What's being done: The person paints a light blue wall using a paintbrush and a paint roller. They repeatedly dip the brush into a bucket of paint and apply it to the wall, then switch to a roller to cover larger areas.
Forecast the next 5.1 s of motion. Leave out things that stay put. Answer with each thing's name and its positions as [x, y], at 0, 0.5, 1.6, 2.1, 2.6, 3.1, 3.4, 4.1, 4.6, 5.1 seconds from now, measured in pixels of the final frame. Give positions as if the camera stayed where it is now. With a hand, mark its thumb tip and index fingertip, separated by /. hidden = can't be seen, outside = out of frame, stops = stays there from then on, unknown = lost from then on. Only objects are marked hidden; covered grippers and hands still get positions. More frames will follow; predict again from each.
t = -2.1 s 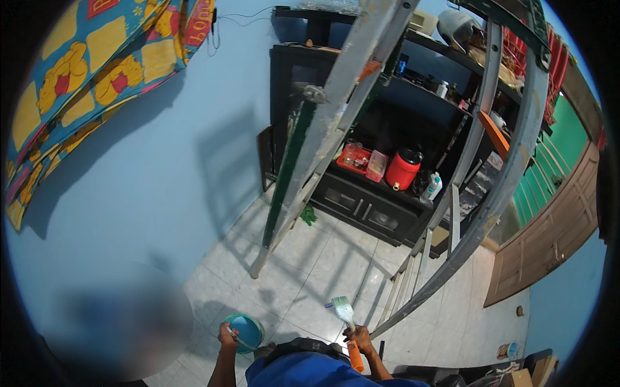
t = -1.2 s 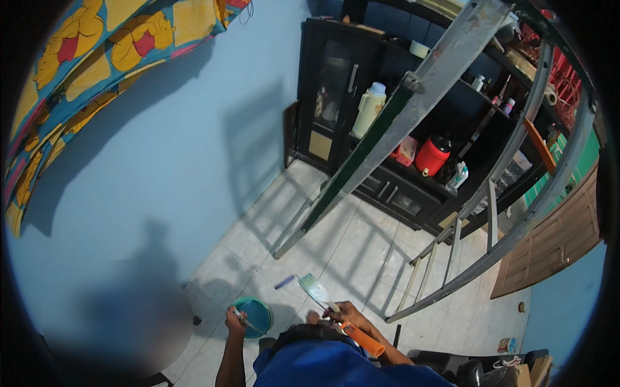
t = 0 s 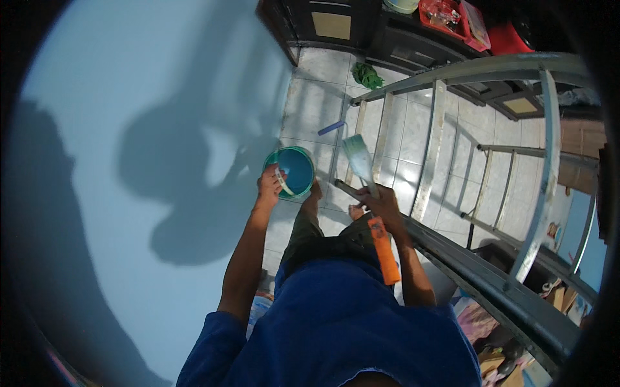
teal bucket of blue paint: [293, 171] [302, 120] [325, 78] stops
wide paintbrush with green bristles: [360, 163] [360, 135] [371, 109] [354, 80] [333, 60] [297, 40] [286, 44] [290, 52] [281, 36] [268, 87]
long paint roller with orange handle: [377, 226] [354, 196] [363, 134] [345, 113] [312, 90] [284, 74] [284, 71] [291, 80] [332, 92] [360, 134]
left hand: [274, 163]/[278, 166] [290, 106]/[293, 114] [333, 80]/[333, 81] [341, 102]/[345, 110] [319, 80]/[320, 90] [297, 50]/[301, 65] [297, 40]/[299, 60] [300, 53]/[305, 68] [291, 47]/[301, 59] [269, 99]/[267, 105]
right hand: [364, 195]/[360, 192] [354, 160]/[350, 159] [364, 117]/[361, 121] [349, 92]/[346, 94] [324, 79]/[324, 80] [300, 60]/[301, 69] [291, 70]/[291, 72] [302, 65]/[295, 69] [331, 84]/[325, 89] [352, 119]/[350, 116]

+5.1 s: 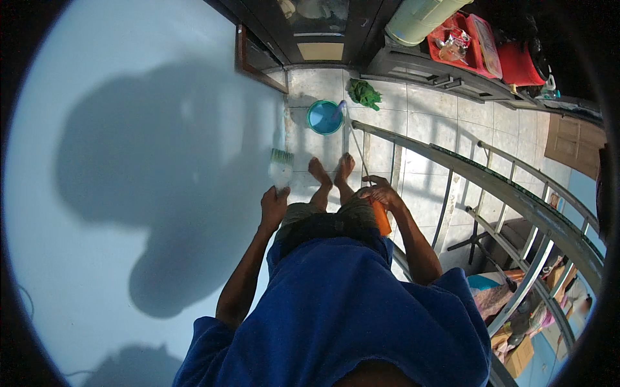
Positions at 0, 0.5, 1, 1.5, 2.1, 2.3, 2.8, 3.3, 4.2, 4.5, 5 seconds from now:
wide paintbrush with green bristles: [281, 173] [263, 150] [301, 132] [274, 139] [269, 147] [266, 145] [266, 136] [275, 143] [296, 162] [275, 179] [270, 196]
long paint roller with orange handle: [376, 203] [369, 180] [325, 158] [295, 167] [293, 169] [290, 167] [293, 160] [301, 165] [331, 182] [355, 176] [346, 160]
left hand: [287, 189]/[285, 191] [277, 167]/[270, 168] [317, 148]/[326, 160] [294, 162]/[300, 166] [293, 173]/[294, 169] [294, 180]/[290, 162] [285, 159]/[292, 159] [297, 166]/[300, 166] [307, 177]/[310, 180] [281, 193]/[277, 198] [273, 212]/[266, 212]
right hand: [367, 192]/[363, 181] [361, 177]/[354, 173] [318, 140]/[316, 144] outside unknown

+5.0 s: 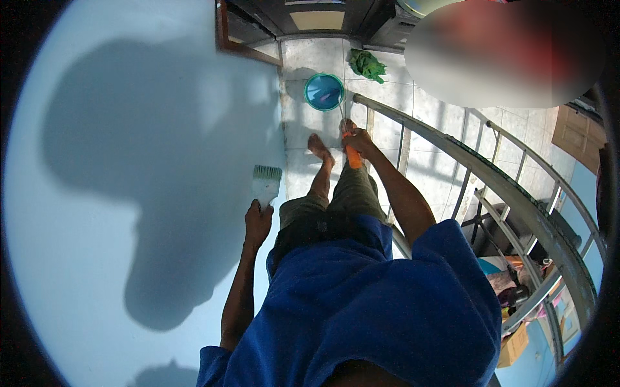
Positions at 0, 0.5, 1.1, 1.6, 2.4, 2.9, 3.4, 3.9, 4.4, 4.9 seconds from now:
wide paintbrush with green bristles: [265, 189] [267, 191] [270, 199] [271, 192] [272, 199] [273, 188] [273, 182] [264, 175] [248, 175] [250, 174]
long paint roller with orange handle: [349, 141] [352, 142] [347, 139] [349, 148] [345, 139] [346, 155] [361, 157] [367, 173] [374, 200] [379, 296]
left hand: [270, 207]/[262, 207] [272, 209]/[266, 211] [276, 217]/[271, 218] [277, 210]/[271, 211] [277, 216]/[271, 217] [279, 207]/[274, 209] [279, 203]/[273, 203] [270, 196]/[261, 192] [256, 193]/[250, 192] [259, 195]/[254, 195]
right hand: [342, 145]/[348, 130] [344, 142]/[349, 135] [340, 140]/[346, 122] [341, 141]/[344, 137] [339, 138]/[348, 121] [340, 153]/[345, 144] [351, 150]/[357, 156] [361, 166]/[364, 169] [369, 205]/[371, 195] [358, 309]/[377, 265]

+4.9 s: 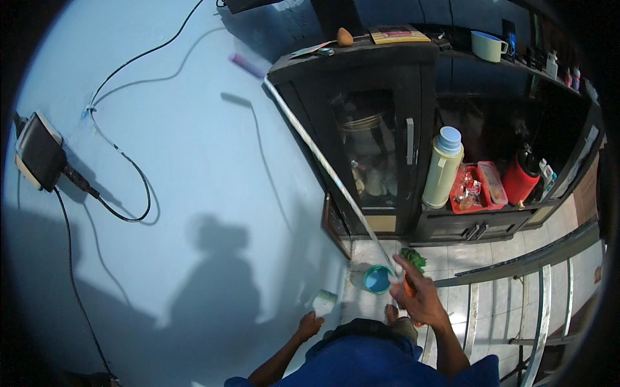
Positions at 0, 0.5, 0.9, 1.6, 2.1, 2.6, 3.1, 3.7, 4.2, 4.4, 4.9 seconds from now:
wide paintbrush with green bristles: [324, 304] [320, 303] [321, 302] [328, 300] [328, 299] [324, 299] [323, 293] [325, 294] [327, 288] [327, 289] [329, 270]
long paint roller with orange handle: [402, 280] [343, 201] [320, 186] [317, 202] [306, 188] [302, 183] [311, 158] [319, 104] [316, 72] [321, 85] [312, 52]
left hand: [325, 318]/[320, 320] [322, 317]/[317, 319] [323, 316]/[319, 318] [329, 314]/[325, 315] [329, 314]/[324, 315] [325, 313]/[322, 314] [325, 308]/[322, 310] [326, 308]/[323, 310] [329, 302]/[325, 304] [331, 301]/[328, 305] [330, 284]/[326, 287]
right hand: [393, 288]/[398, 260] [336, 207]/[336, 183] [313, 202]/[315, 175] [310, 213]/[311, 178] [298, 198]/[305, 169] [296, 196]/[302, 168] [304, 170]/[307, 140] [309, 121]/[310, 97] [309, 83]/[310, 68] [310, 91]/[311, 74] [302, 61]/[305, 53]

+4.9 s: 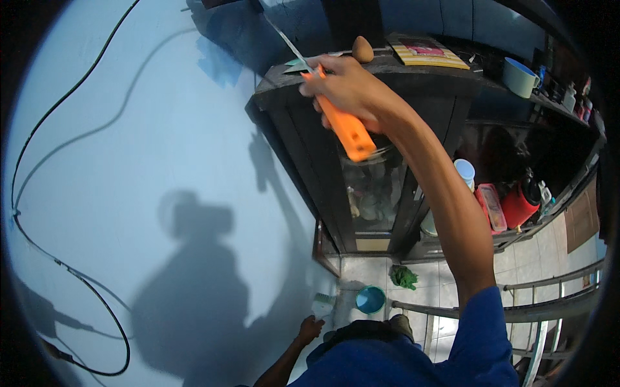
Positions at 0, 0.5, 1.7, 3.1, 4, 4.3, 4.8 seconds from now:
long paint roller with orange handle: [315, 76] [357, 204] [382, 217] [361, 116] [347, 80] [357, 89] [353, 71]
left hand: [324, 322]/[320, 324] [322, 313]/[319, 315] [323, 319]/[321, 320] [326, 315]/[324, 317] [329, 311]/[327, 312] [328, 311]/[325, 314] [325, 308]/[323, 310]
right hand: [301, 94]/[302, 76] [347, 208]/[342, 159] [376, 234]/[367, 180] [366, 139]/[365, 109] [380, 100]/[362, 85] [389, 107]/[372, 92] [384, 89]/[362, 74]

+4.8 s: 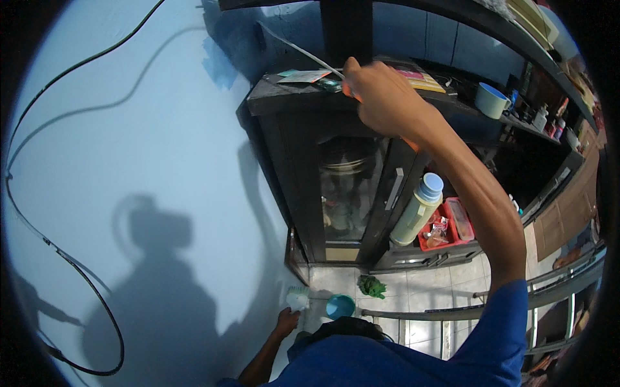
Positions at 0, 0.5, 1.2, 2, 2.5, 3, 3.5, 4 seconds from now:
wide paintbrush with green bristles: [297, 301] [297, 294] [302, 294] [304, 294] [300, 291] [307, 290] [306, 292] [301, 296]
long paint roller with orange handle: [348, 87] [345, 81] [367, 114] [378, 162] [369, 167] [385, 227] [370, 225] [345, 163]
left hand: [299, 312]/[297, 315] [302, 308]/[298, 310] [306, 306]/[304, 309] [308, 307]/[307, 308] [305, 305]/[300, 308] [310, 303]/[306, 305] [311, 306]/[305, 308] [306, 309]/[301, 312]
right hand: [373, 105]/[355, 91] [373, 99]/[357, 86] [394, 134]/[375, 117] [409, 186]/[388, 151] [404, 194]/[385, 162] [413, 252]/[394, 212] [390, 253]/[379, 214] [367, 188]/[357, 170]

